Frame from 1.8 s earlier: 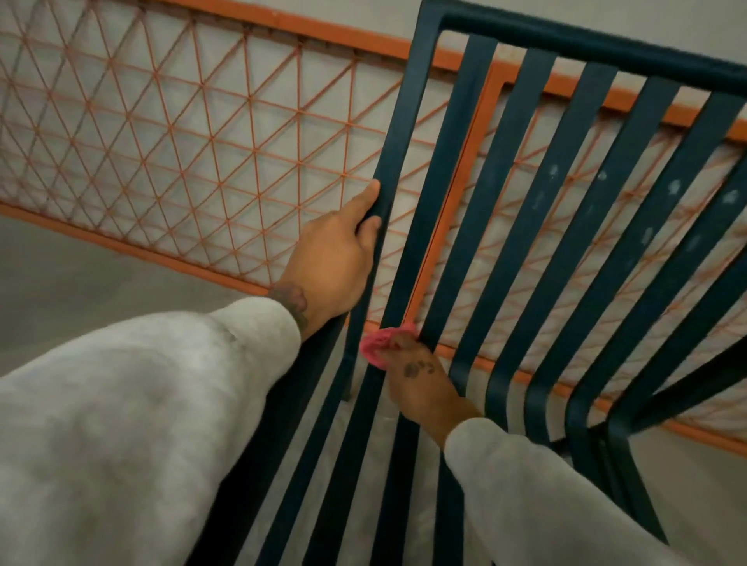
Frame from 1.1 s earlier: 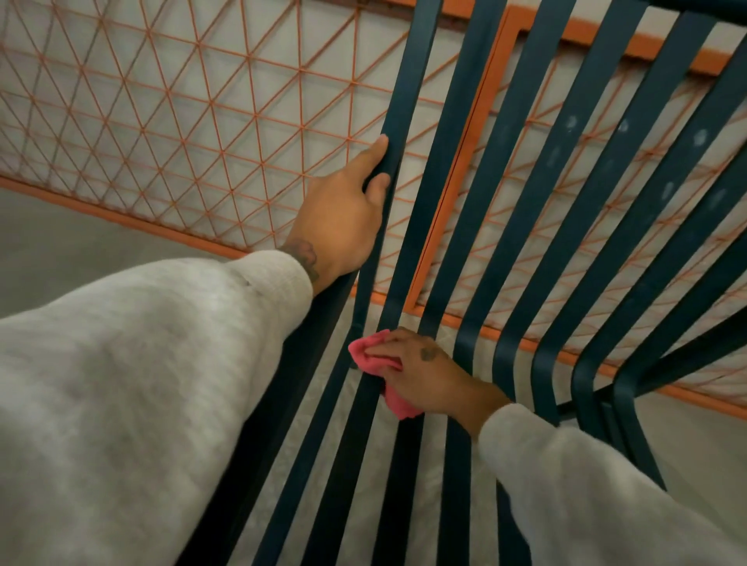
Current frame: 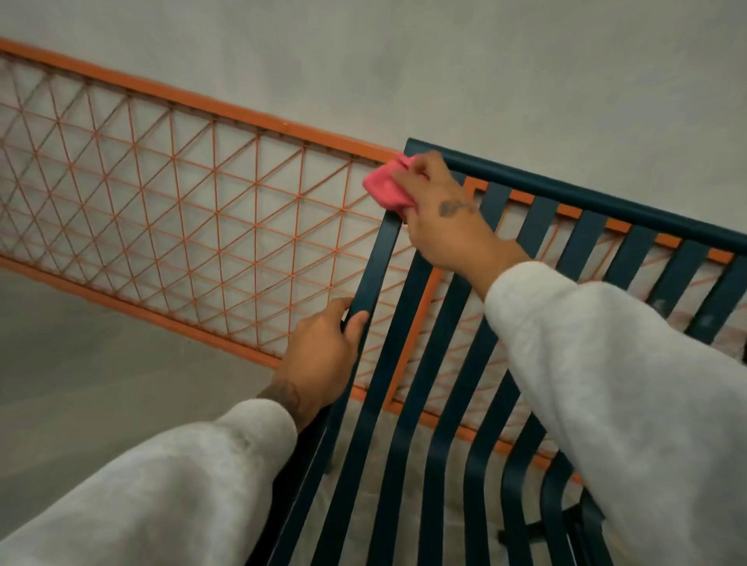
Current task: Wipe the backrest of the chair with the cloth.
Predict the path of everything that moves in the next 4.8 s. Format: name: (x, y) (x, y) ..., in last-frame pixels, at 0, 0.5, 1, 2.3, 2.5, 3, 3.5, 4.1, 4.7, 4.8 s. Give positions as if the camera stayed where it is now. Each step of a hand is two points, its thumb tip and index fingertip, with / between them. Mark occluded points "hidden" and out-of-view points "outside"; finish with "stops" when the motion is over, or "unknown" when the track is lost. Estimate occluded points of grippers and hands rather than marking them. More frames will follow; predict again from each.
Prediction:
pink cloth: (390, 184) (378, 228) (439, 293) (400, 421) (389, 464) (484, 487) (545, 198) (524, 229) (431, 459) (429, 475)
left hand: (364, 307)/(363, 298) (364, 307)/(362, 303) (373, 306)/(371, 280) (375, 304)/(368, 285) (375, 303)/(367, 286) (426, 379)/(432, 347) (462, 302)/(461, 272) (459, 301)/(454, 278) (452, 335)/(456, 296) (456, 332)/(459, 293)
right hand: (412, 208)/(392, 170) (406, 259)/(373, 221) (449, 276)/(423, 258) (412, 441)/(392, 422) (403, 491)/(376, 459) (471, 456)/(458, 428) (559, 238)/(543, 197) (538, 266)/(520, 227) (440, 480)/(425, 451) (435, 490)/(419, 462)

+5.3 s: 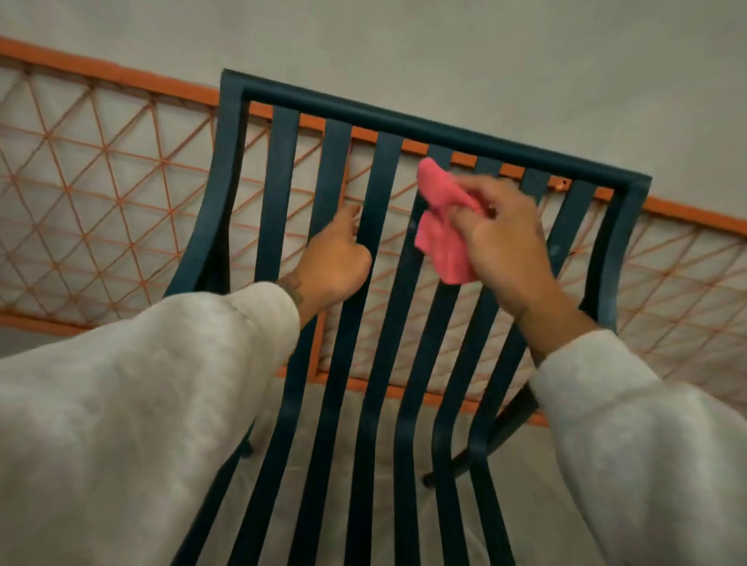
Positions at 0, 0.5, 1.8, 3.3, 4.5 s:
pink cloth: (445, 222) (385, 314) (383, 325) (491, 239) (430, 347)
left hand: (364, 258)/(369, 211) (362, 262)/(363, 212) (342, 408)/(349, 360) (338, 486)/(325, 421) (335, 486)/(326, 423)
right hand: (448, 198)/(437, 177) (398, 352)/(376, 311) (398, 356)/(375, 322) (494, 225)/(500, 190) (439, 363)/(420, 341)

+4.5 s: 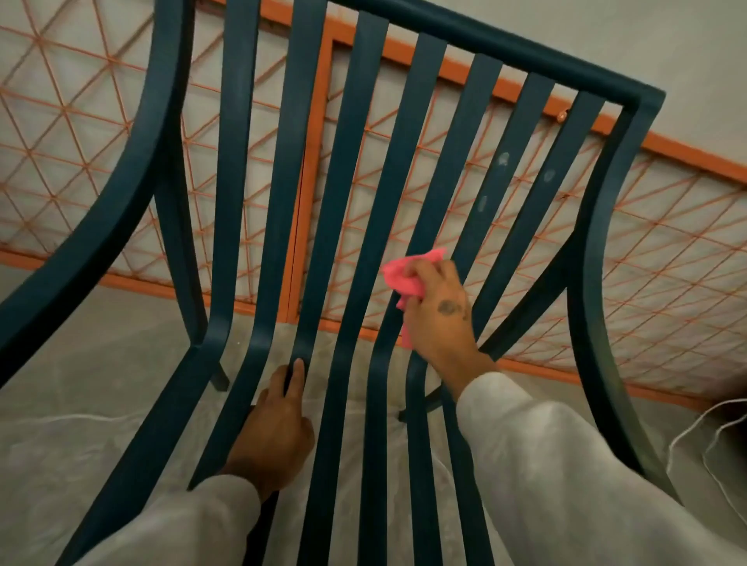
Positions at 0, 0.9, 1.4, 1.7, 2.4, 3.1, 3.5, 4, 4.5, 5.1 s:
pink cloth: (410, 275) (396, 309) (371, 391) (388, 490) (544, 93) (519, 135) (446, 303) (475, 233) (513, 163) (417, 361)
left hand: (307, 410)/(299, 351) (304, 408)/(299, 350) (310, 411)/(301, 355) (323, 405)/(317, 349) (404, 412)/(381, 356) (402, 410)/(378, 359) (400, 408)/(378, 358) (398, 409)/(375, 357) (401, 410)/(377, 363) (399, 411)/(377, 367)
right hand: (418, 292)/(400, 268) (401, 328)/(383, 306) (372, 411)/(364, 392) (357, 470)/(368, 478) (545, 133)/(533, 87) (527, 162)/(512, 128) (446, 307)/(434, 285) (475, 246)/(464, 224) (509, 183)/(495, 148) (417, 380)/(401, 354)

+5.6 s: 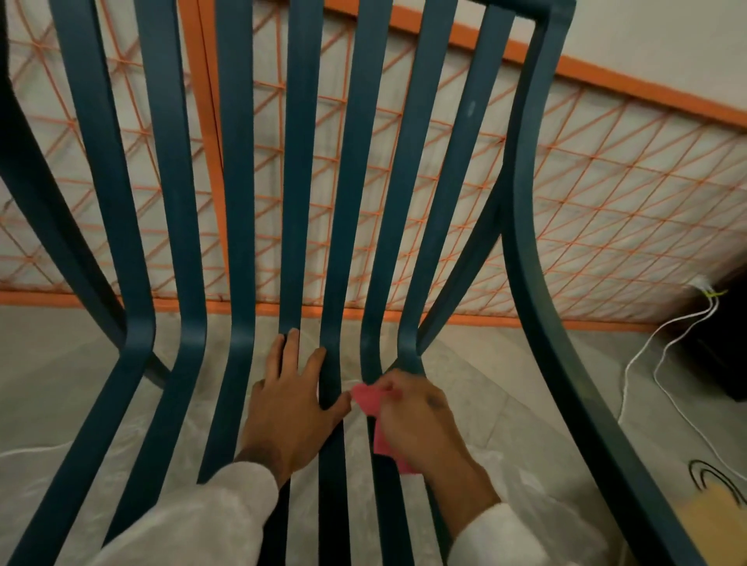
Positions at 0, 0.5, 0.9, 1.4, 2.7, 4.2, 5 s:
pink cloth: (376, 408) outside (431, 249) (451, 177) (581, 257) outside outside
left hand: (353, 391)/(322, 343) (352, 388)/(323, 347) (353, 391)/(323, 341) (352, 393)/(322, 345) (428, 343)/(438, 305) outside outside
right hand: (364, 382)/(368, 389) (510, 50)/(509, 3) (431, 265)/(423, 240) (443, 206)/(438, 171) (603, 267)/(593, 231) outside outside

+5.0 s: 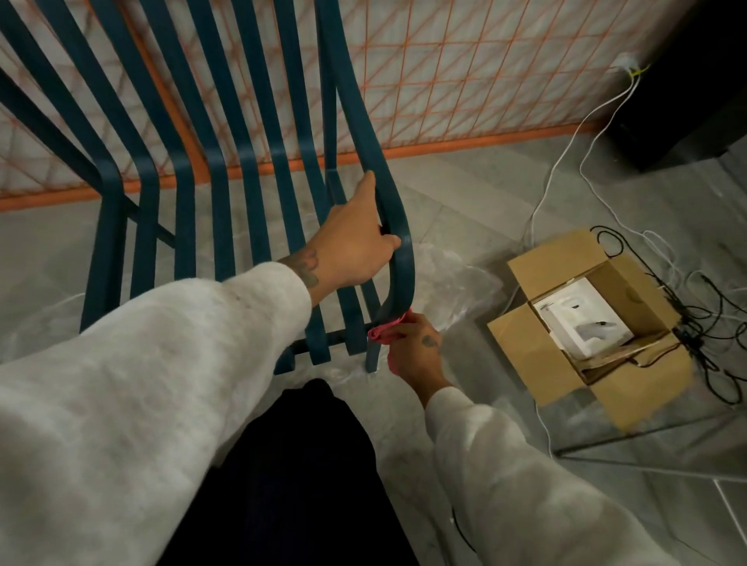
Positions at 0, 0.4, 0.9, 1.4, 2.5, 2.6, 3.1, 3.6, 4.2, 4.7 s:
pink cloth: (389, 331) (412, 258) (230, 165) outside outside outside outside outside outside outside
left hand: (401, 236)/(375, 162) (395, 232)/(375, 175) (176, 139)/(190, 136) outside outside outside outside outside outside outside
right hand: (389, 336)/(390, 324) (410, 280)/(396, 263) (205, 122)/(210, 103) outside outside outside outside outside outside outside

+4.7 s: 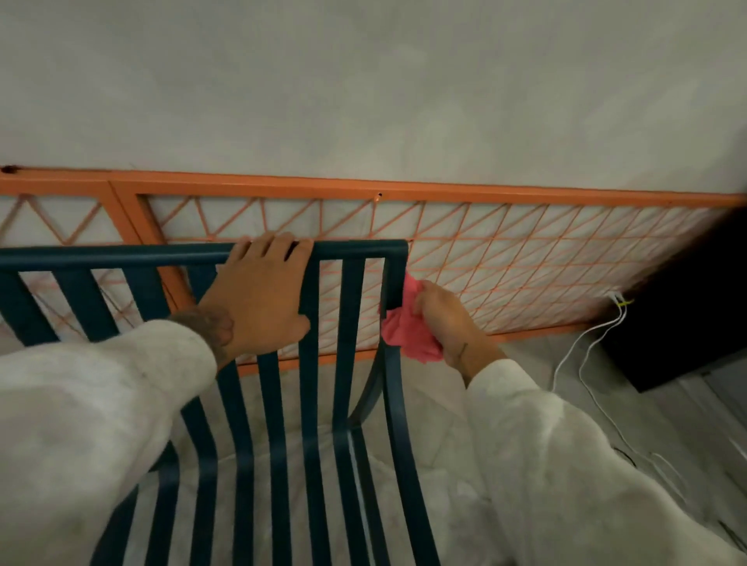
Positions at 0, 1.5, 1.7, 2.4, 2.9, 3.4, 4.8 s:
pink cloth: (409, 324) outside outside outside outside outside outside
left hand: (314, 316)/(310, 233) outside/(416, 550) outside outside outside outside outside
right hand: (412, 302)/(399, 301) outside/(438, 546) outside outside outside outside outside

